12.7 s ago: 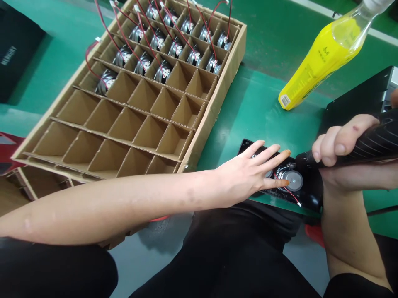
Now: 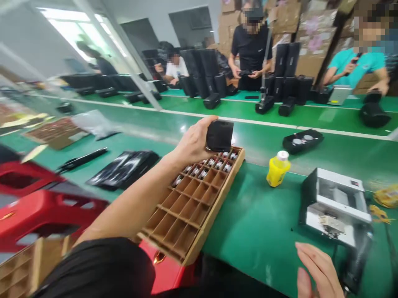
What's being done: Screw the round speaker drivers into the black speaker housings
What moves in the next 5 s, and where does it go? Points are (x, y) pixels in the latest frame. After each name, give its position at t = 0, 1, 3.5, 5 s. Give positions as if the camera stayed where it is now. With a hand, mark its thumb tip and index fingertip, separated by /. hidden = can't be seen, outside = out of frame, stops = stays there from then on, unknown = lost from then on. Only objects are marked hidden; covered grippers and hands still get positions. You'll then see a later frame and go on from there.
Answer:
black speaker housing: (220, 136) (260, 231) (257, 228) (257, 228)
round speaker driver with red wire: (178, 181) hidden (270, 236) hidden
round speaker driver with red wire: hidden hidden (215, 186) (233, 221)
left hand: (219, 152)/(216, 121) (179, 180)/(175, 174) (223, 182)/(224, 179) (227, 225)/(242, 214)

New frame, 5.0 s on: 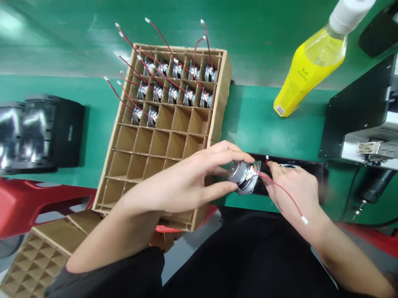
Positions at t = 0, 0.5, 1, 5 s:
black electric screwdriver: (375, 186) (375, 186) (375, 186) outside
round speaker driver with red wire: (244, 176) (266, 176) (264, 172) hidden
left hand: (237, 183)/(257, 164) (263, 185)/(269, 177) (263, 184)/(264, 174) (274, 193)/(293, 179)

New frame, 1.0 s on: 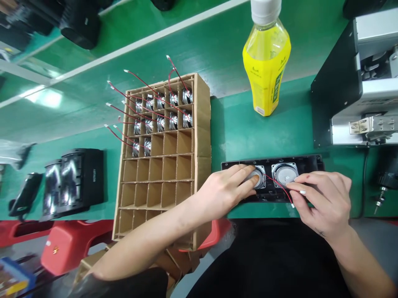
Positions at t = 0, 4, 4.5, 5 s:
black electric screwdriver: (389, 172) outside outside outside
round speaker driver with red wire: (285, 175) (294, 177) stops
left hand: (256, 189)/(257, 178) (275, 196)/(292, 177) (274, 195)/(293, 175) (271, 196)/(292, 176)

